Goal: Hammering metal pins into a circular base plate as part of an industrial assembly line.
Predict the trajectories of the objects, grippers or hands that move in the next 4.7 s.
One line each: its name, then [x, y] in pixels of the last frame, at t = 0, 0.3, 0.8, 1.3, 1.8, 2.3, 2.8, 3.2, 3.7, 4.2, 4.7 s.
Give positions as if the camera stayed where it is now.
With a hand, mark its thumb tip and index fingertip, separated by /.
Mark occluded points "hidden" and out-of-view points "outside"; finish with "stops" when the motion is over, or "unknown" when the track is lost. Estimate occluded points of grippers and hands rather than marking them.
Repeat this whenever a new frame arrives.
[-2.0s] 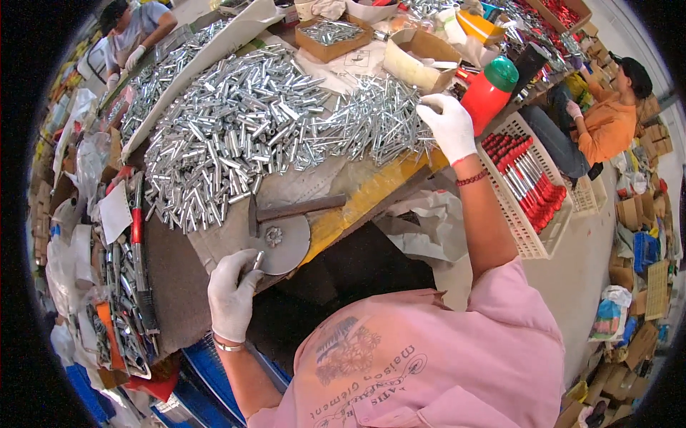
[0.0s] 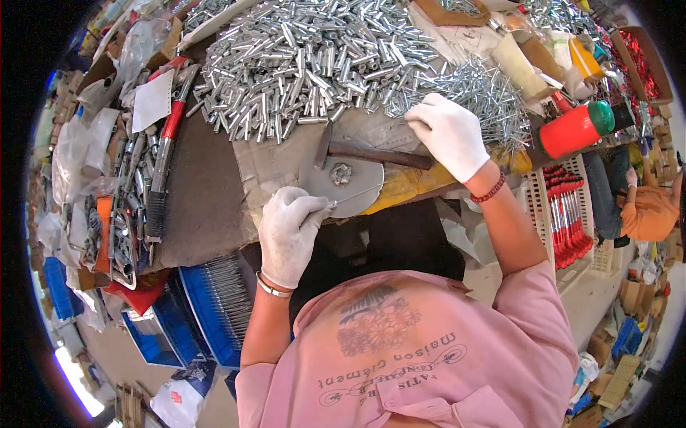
hammer with dark wooden handle: [370, 154] [370, 154] [370, 154] [370, 154] [367, 155] [362, 176] [372, 151] stops
chrome cylindrical socket: [328, 205] [331, 204] [330, 199] [331, 199] [331, 199] [331, 200] [330, 200] [317, 209] [235, 286] [227, 321] hidden
thin metal rod: [359, 194] [360, 193] [362, 193] [364, 194] [365, 194] [355, 191] [353, 223] [337, 238] hidden hidden hidden
left hand: [323, 211]/[321, 205] [326, 211]/[323, 206] [328, 211]/[324, 204] [328, 210]/[324, 203] [327, 208]/[323, 201] [326, 210]/[322, 203] [324, 218]/[320, 201] [322, 229]/[297, 198] [243, 288]/[233, 286] [235, 315]/[229, 319] [188, 233]/[177, 225]
right hand: [414, 120]/[412, 120] [404, 122]/[405, 124] [341, 191]/[314, 173] [340, 203]/[311, 187] [394, 174]/[376, 147] [392, 198]/[369, 174] [367, 238]/[364, 231] [349, 258]/[344, 251] [379, 185]/[361, 167] [375, 181]/[359, 166] [365, 205]/[346, 191]

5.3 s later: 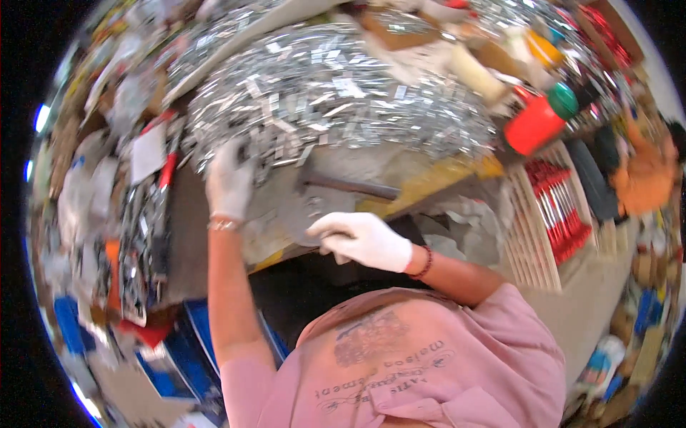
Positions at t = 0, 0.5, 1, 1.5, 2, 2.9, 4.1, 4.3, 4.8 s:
chrome cylindrical socket: hidden [275, 215] [305, 226] [309, 226] [307, 230] [305, 236] [308, 234] stops
thin metal rod: hidden hidden hidden [339, 211] [328, 222] [329, 222] [332, 220] [320, 226] hidden
left hand: [252, 159]/[244, 140] [275, 223]/[277, 208] [304, 233]/[302, 223] [305, 235]/[303, 229] [303, 240]/[299, 232] stops
right hand: [327, 242]/[313, 234] [466, 145]/[465, 138] [456, 132]/[453, 131] [362, 201]/[358, 192] [356, 216]/[349, 217] [352, 199]/[345, 197] [351, 159]/[350, 155] [326, 225]/[322, 220] [319, 231]/[316, 229]

